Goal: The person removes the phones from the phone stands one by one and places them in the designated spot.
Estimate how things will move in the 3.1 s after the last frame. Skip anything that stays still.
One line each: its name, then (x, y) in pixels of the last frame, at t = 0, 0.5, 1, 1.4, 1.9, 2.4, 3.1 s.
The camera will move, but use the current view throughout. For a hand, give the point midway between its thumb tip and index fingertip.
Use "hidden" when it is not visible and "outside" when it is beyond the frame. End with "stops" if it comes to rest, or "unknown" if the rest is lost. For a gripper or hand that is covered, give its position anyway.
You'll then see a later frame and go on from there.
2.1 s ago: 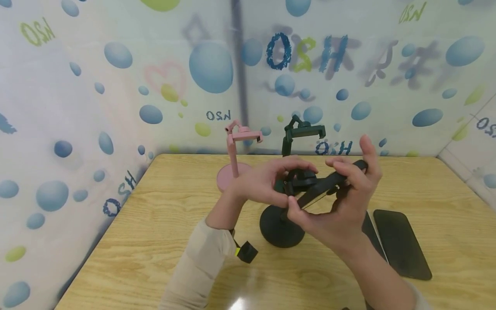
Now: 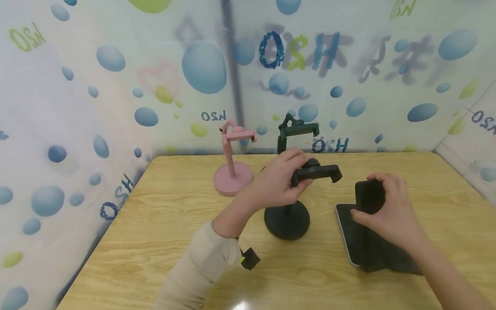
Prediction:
black smartphone: (372, 227) (397, 231) (437, 242) (447, 247) (443, 246) stops
black phone stand: (291, 197) (313, 179) (325, 168) (329, 162) (328, 161) (329, 157) (327, 157)
left hand: (311, 171) (332, 154) (345, 144) (349, 144) (350, 141) (352, 133) (351, 129)
right hand: (359, 196) (382, 200) (410, 205) (419, 211) (416, 212) stops

